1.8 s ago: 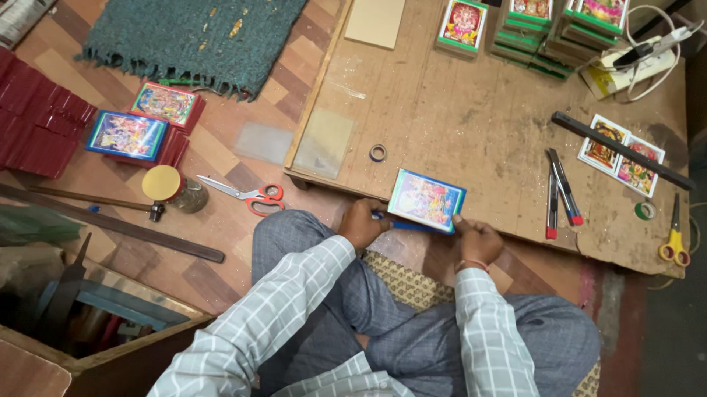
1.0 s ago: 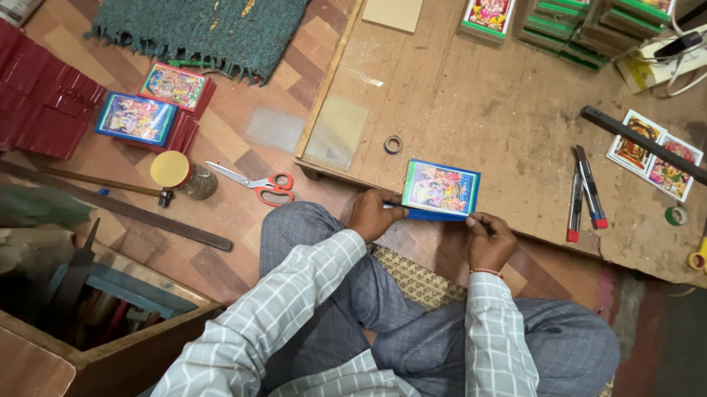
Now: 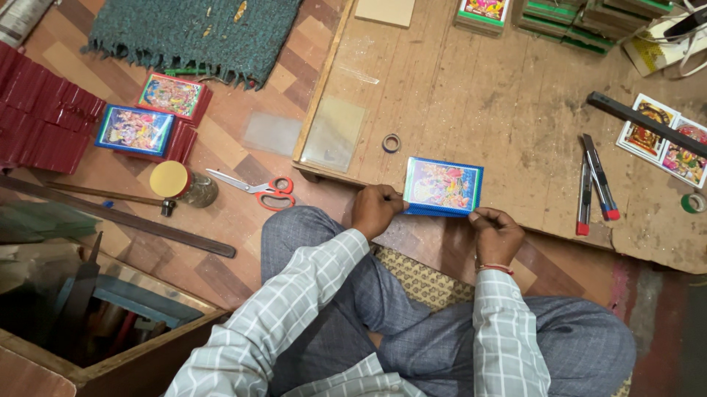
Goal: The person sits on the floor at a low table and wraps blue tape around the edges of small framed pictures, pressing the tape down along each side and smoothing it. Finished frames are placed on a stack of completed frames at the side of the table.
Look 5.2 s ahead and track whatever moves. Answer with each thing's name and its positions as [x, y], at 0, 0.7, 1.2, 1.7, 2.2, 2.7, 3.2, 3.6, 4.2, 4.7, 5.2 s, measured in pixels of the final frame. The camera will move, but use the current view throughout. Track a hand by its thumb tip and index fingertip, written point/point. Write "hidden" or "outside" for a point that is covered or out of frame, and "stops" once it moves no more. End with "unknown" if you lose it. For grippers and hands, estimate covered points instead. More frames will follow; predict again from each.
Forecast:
blue tape roll: hidden hidden hidden [418, 237] [450, 228] [486, 219] [492, 221] [499, 220] [488, 214] stops
left hand: [406, 204]/[399, 205] [404, 207]/[399, 204] [405, 202]/[401, 202] [425, 220]/[424, 220] [423, 169]/[417, 162] [424, 166]/[421, 168] [422, 166]/[418, 174] [410, 154]/[404, 151] [423, 189]/[445, 177] [473, 212]/[478, 204] [457, 205]/[463, 198]
right hand: [473, 215]/[478, 209] [476, 210]/[484, 205] [411, 203]/[485, 209] [442, 205]/[447, 202] [463, 199]/[464, 187] [475, 193]/[479, 194] [445, 204]/[440, 190] [451, 196]/[444, 182] [503, 201]/[514, 191] [503, 207]/[498, 203] [473, 201]/[501, 193]

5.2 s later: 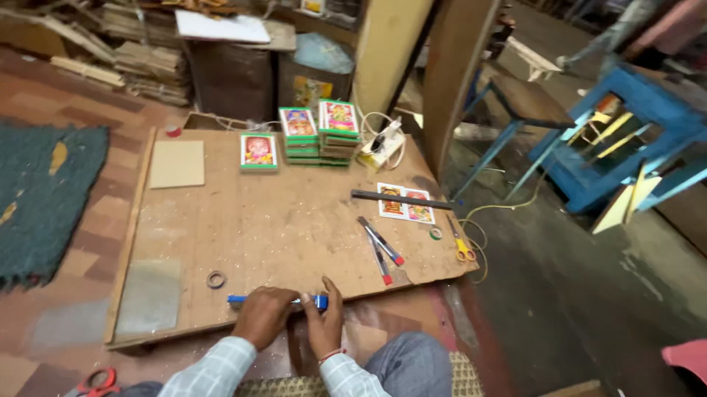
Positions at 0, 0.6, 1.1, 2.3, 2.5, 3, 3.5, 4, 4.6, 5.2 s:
framed picture with blue taped edges: [276, 301] [259, 297] [257, 293] [283, 291] stops
blue tape roll: [320, 301] [301, 323] [284, 344] [292, 343] [294, 343] [293, 340] [294, 342] [245, 335] [274, 367] [279, 357]
left hand: [293, 306]/[296, 297] [262, 277]/[261, 263] [263, 314]/[264, 290] [277, 348]/[277, 327] [276, 358]/[278, 333] [287, 364]/[288, 343] [306, 353]/[296, 350] [261, 339]/[241, 337] [282, 372]/[271, 343] [280, 369]/[273, 334]
right hand: [308, 296]/[327, 279] [271, 310]/[269, 293] [278, 307]/[278, 315] [300, 310]/[299, 310] [301, 311]/[299, 312] [302, 308]/[300, 307] [303, 309]/[301, 310] [303, 307]/[301, 306] [318, 315]/[318, 311] [302, 311]/[303, 306]

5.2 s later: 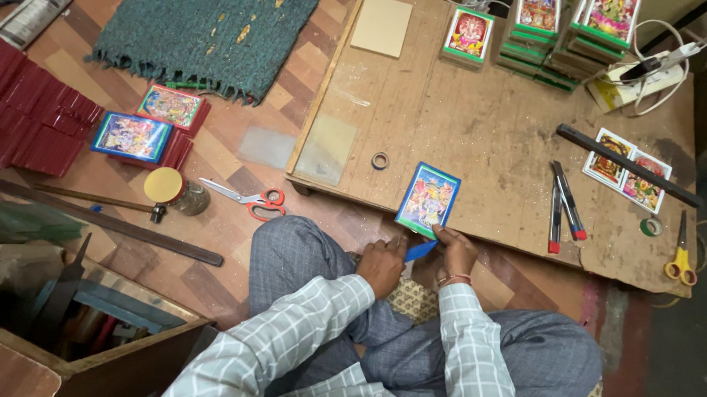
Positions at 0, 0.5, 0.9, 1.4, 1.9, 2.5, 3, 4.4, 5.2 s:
blue tape roll: [402, 256] [381, 233] [383, 226] hidden hidden hidden hidden hidden hidden
utility knife with red end: [555, 216] [555, 216] [555, 216] [555, 216] [555, 216] [555, 216] [555, 216] [555, 216] [493, 204]
left hand: [398, 266]/[405, 235] [397, 242]/[386, 229] [399, 235]/[394, 224] [400, 228]/[395, 223] [400, 229]/[394, 227] [399, 229]/[394, 228] [403, 232]/[401, 233] [404, 233]/[402, 235] [411, 231]/[410, 229]
right hand: [437, 228]/[439, 224] [440, 228]/[440, 224] [437, 251]/[447, 235] [442, 241]/[445, 237] [442, 240]/[447, 236] [444, 239]/[449, 231] [419, 233]/[454, 231] [570, 201]/[577, 203] [490, 216]/[504, 199]

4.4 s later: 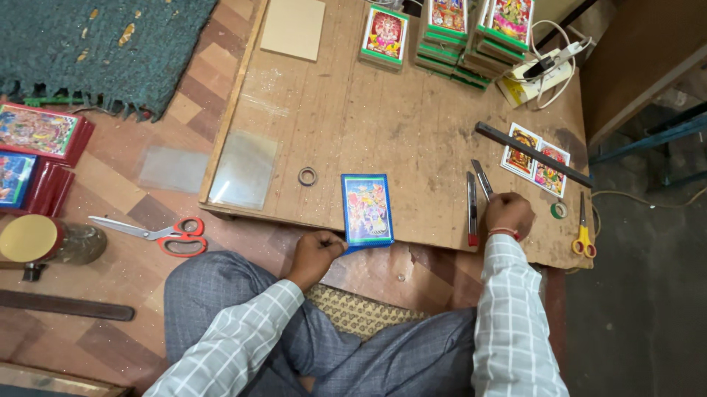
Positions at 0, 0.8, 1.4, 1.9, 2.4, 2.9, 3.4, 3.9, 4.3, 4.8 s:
framed picture with blue taped edges: [368, 210] [368, 210] [368, 210] [368, 210] [368, 210] [369, 208] [373, 204] [393, 209] [382, 214] [385, 219]
blue tape roll: hidden hidden hidden hidden [337, 236] [324, 227] [311, 216] [296, 205] stops
utility knife with red end: [472, 210] [424, 211] [356, 280] [350, 280] [425, 216] [447, 222] stops
left hand: [343, 246]/[342, 248] [350, 242]/[349, 240] [351, 244]/[353, 241] [352, 243]/[352, 242] [344, 239]/[338, 217] [316, 208]/[303, 178] [322, 211]/[315, 195] [378, 212]/[372, 188] [371, 210]/[369, 204] [374, 201]/[372, 204]
right hand: [493, 194]/[499, 195] [424, 221]/[435, 202] [365, 294]/[369, 265] [363, 293]/[365, 263] [435, 224]/[444, 210] [349, 239]/[364, 227] [364, 226]/[363, 227] [404, 222]/[415, 215] [410, 212]/[408, 211] [410, 207]/[409, 209]

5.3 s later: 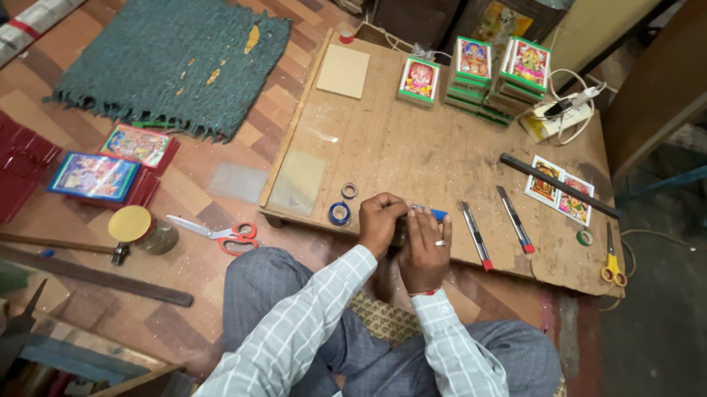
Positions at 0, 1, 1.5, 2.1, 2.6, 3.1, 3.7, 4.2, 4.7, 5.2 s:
framed picture with blue taped edges: [431, 219] [420, 221] [413, 213] [420, 217] stops
utility knife with red end: [516, 219] [512, 216] [511, 214] [457, 238] [439, 242] [439, 240] [432, 241] stops
right hand: [416, 232]/[414, 213] [477, 197]/[480, 185] [512, 230]/[523, 228] [459, 266]/[469, 253] [443, 271]/[451, 253] [440, 271]/[448, 250] [434, 272]/[442, 253] [432, 271]/[439, 251] stops

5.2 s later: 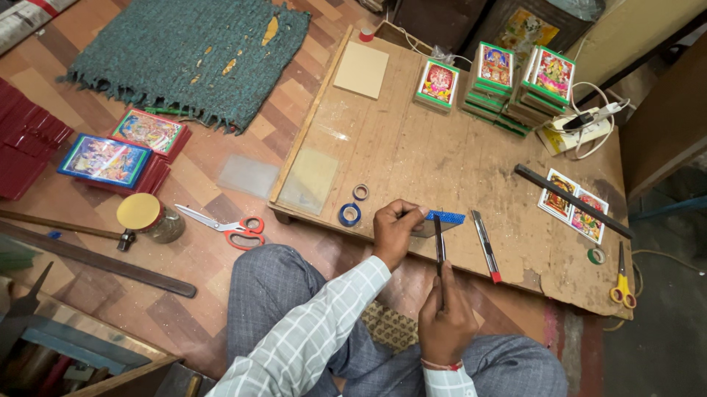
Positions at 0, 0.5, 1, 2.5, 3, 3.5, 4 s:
utility knife with red end: [440, 249] [440, 249] [498, 228] [466, 234] stops
left hand: [423, 210]/[422, 215] [424, 209]/[421, 215] [421, 218]/[419, 221] [422, 203]/[414, 197] [426, 221]/[426, 209] stops
right hand: [439, 281]/[448, 262] [438, 280]/[447, 260] [496, 242]/[504, 235] [444, 227]/[448, 216] [440, 226]/[442, 217] [457, 216]/[449, 208] [464, 217]/[451, 208]

